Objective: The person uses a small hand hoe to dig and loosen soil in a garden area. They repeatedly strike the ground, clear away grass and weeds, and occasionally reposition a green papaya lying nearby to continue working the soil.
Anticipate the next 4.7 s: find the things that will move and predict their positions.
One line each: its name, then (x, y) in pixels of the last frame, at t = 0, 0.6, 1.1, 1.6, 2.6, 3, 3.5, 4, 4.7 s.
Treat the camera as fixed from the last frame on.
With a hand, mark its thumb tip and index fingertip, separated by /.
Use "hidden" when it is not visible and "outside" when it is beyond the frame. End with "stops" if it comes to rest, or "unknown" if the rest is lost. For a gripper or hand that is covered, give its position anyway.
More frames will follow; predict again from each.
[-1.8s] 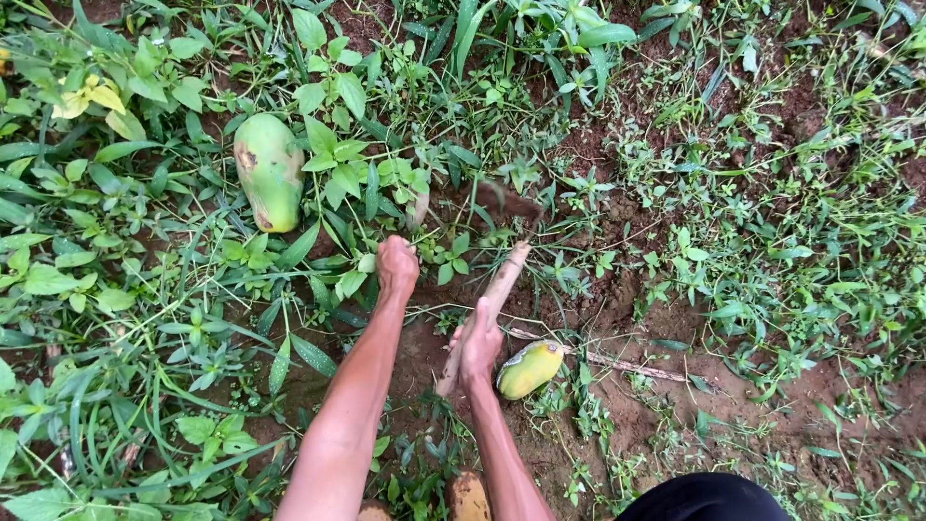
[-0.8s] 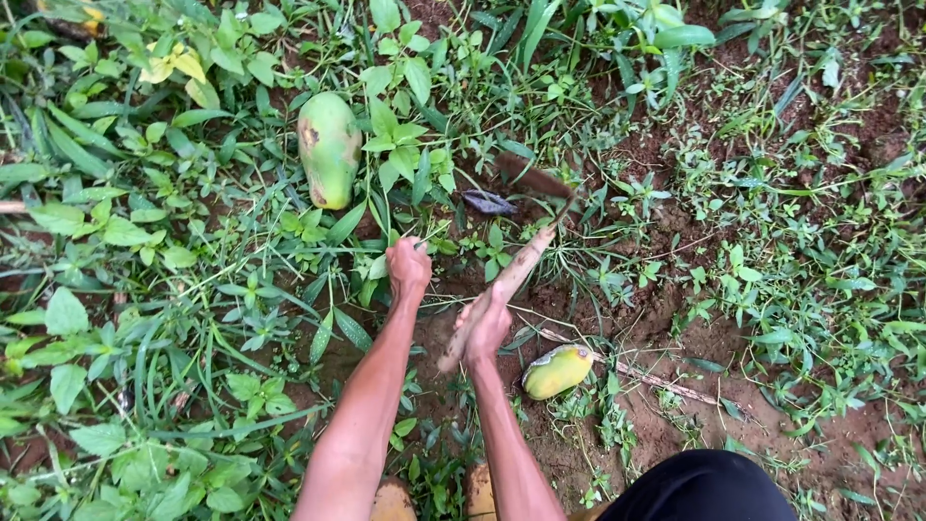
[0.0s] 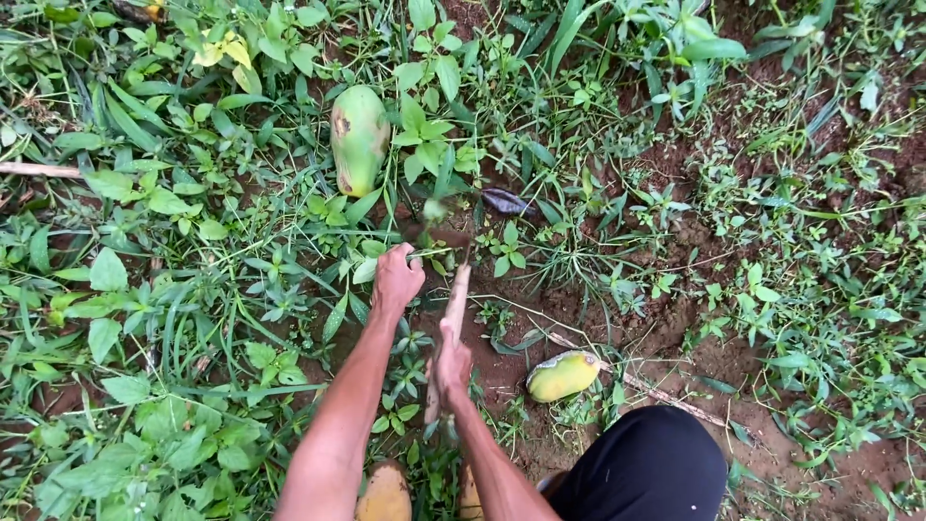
small hand hoe with wooden handle: (457, 298) (511, 276) (518, 266) (681, 76) (562, 143) (532, 175) (539, 171) (546, 149) (556, 123)
left hand: (414, 265)/(417, 265) (446, 258)/(430, 242) (473, 251)/(465, 254) (444, 195)/(442, 199) (508, 169)/(480, 146) (505, 158)/(493, 146) (513, 179)/(503, 164) (505, 125)/(510, 106) (473, 150)/(482, 165)
right hand: (446, 326)/(435, 353) (495, 288)/(475, 307) (505, 278)/(480, 299) (635, 105)/(597, 117) (548, 174)/(533, 197) (516, 189)/(509, 221) (532, 184)/(516, 214) (530, 170)/(518, 197) (542, 140)/(522, 169)

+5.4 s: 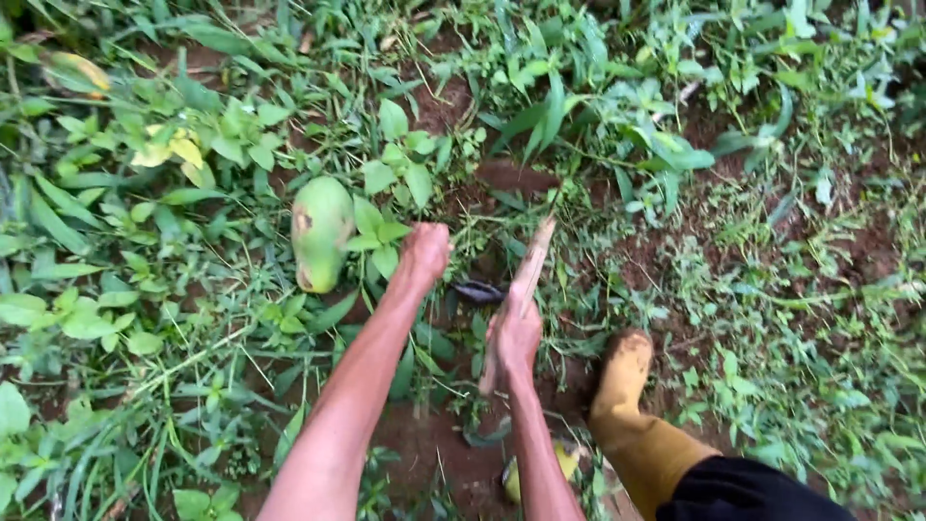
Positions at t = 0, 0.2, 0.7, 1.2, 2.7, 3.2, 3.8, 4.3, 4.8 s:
small hand hoe with wooden handle: (532, 263) (540, 278) (535, 294) (488, 266) (509, 227) (495, 221) (488, 214) (514, 217) (543, 227)
left hand: (441, 256)/(440, 263) (449, 237)/(450, 252) (438, 227)/(441, 222) (434, 211)/(425, 206) (428, 176)/(427, 168) (425, 176)/(433, 179) (425, 191)/(433, 188) (433, 194)/(426, 189) (435, 192)/(432, 194)
right hand: (518, 289)/(503, 310) (530, 296)/(520, 311) (538, 308)/(527, 323) (472, 288)/(471, 307) (500, 251)/(497, 263) (491, 238)/(484, 255) (480, 235)/(479, 255) (501, 243)/(495, 258) (525, 250)/(513, 256)

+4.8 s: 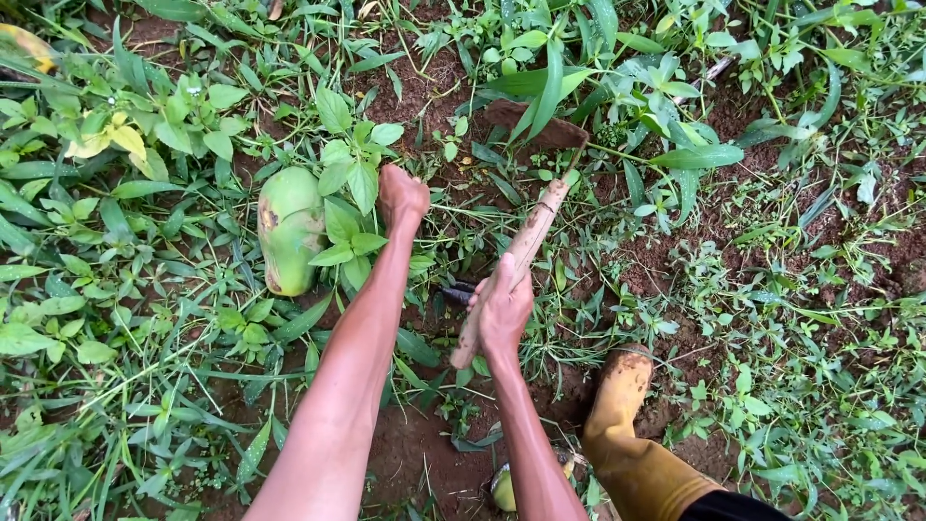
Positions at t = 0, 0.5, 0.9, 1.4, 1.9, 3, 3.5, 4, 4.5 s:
small hand hoe with wooden handle: (531, 234) (484, 232) (468, 244) (469, 245) (460, 246) (482, 252) (458, 300) (460, 306) (471, 299)
left hand: (418, 187)/(414, 189) (415, 184)/(410, 184) (414, 190)/(413, 190) (416, 192)/(414, 196) (417, 191)/(414, 189) (397, 207)/(408, 211) (383, 233)/(403, 250) (397, 243)/(407, 247) (405, 236)/(403, 216)
right hand: (509, 261)/(497, 265) (471, 269)/(474, 272) (455, 271)/(456, 284) (456, 271)/(457, 284) (436, 277)/(453, 289) (466, 280)/(463, 295) (447, 323)/(441, 344) (455, 327)/(443, 343) (458, 317)/(449, 334)

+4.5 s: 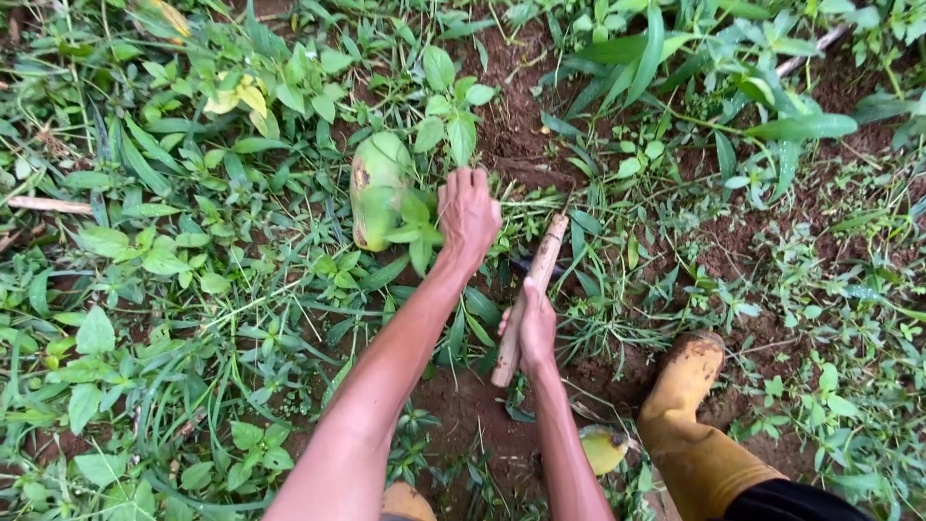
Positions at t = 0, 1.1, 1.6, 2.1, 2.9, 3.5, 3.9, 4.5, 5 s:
small hand hoe with wooden handle: (544, 263) (563, 280) (554, 266) (562, 228) (507, 205) (518, 281) (515, 210) (516, 223) (568, 285)
broad-leaved weed plant: (451, 107) (451, 107) (451, 107) (390, 154) hidden hidden hidden hidden hidden
left hand: (482, 201)/(482, 180) (487, 196)/(492, 204) (491, 207)/(486, 211) (429, 167)/(436, 123) (459, 195)/(456, 207) (451, 226)/(457, 238) (456, 237)/(468, 249) (459, 201)/(447, 175) (480, 210)/(479, 198)
right hand: (530, 279)/(519, 296) (555, 284)/(541, 298) (542, 271)/(531, 286) (549, 240)/(541, 250) (496, 215)/(500, 236) (505, 297)/(505, 316) (503, 221)/(505, 237) (502, 237)/(507, 256) (557, 293)/(543, 312)

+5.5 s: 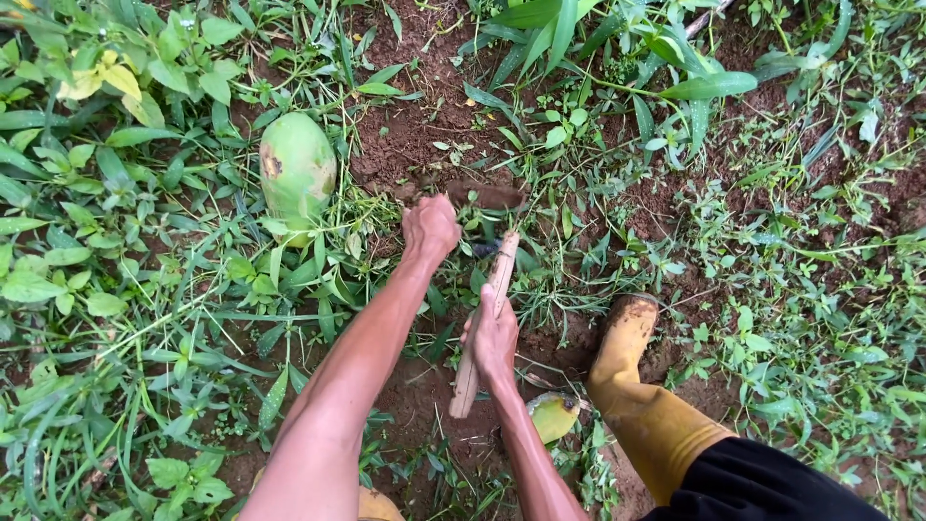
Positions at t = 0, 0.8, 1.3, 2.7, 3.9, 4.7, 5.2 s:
small hand hoe with wooden handle: (498, 281) (508, 268) (516, 259) (482, 289) (476, 340) (452, 293) (454, 332)
left hand: (449, 214)/(452, 226) (456, 180)/(444, 172) (435, 171)/(430, 176) (401, 220)/(406, 226) (442, 200)/(445, 191) (401, 282)/(401, 276) (372, 233)/(373, 217)
right hand: (491, 284)/(480, 303) (498, 279)/(490, 299) (502, 284)/(511, 298) (474, 300)/(463, 318) (468, 347)/(458, 356) (439, 306)/(442, 316) (447, 346)/(443, 365)

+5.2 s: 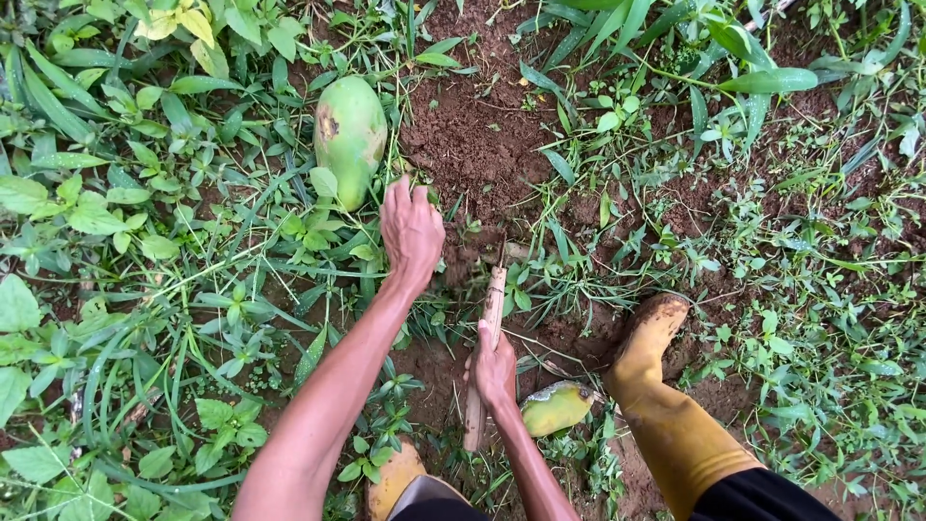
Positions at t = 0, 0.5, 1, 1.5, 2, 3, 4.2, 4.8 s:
small hand hoe with wooden handle: (492, 313) (511, 234) (478, 236) (470, 288) (483, 279) (465, 252) (475, 310) (492, 295)
left hand: (421, 209)/(423, 193) (414, 211)/(413, 199) (420, 241)/(421, 232) (417, 277)/(418, 270) (415, 221)/(404, 211) (405, 235)/(407, 245) (377, 245)/(372, 235) (382, 173)/(314, 148)
right hand: (485, 326)/(478, 344) (496, 257)/(492, 267) (467, 253)/(465, 269) (464, 302)/(458, 322) (476, 292)/(473, 311) (455, 269)/(460, 283) (468, 328)/(468, 348) (487, 311)/(485, 329)

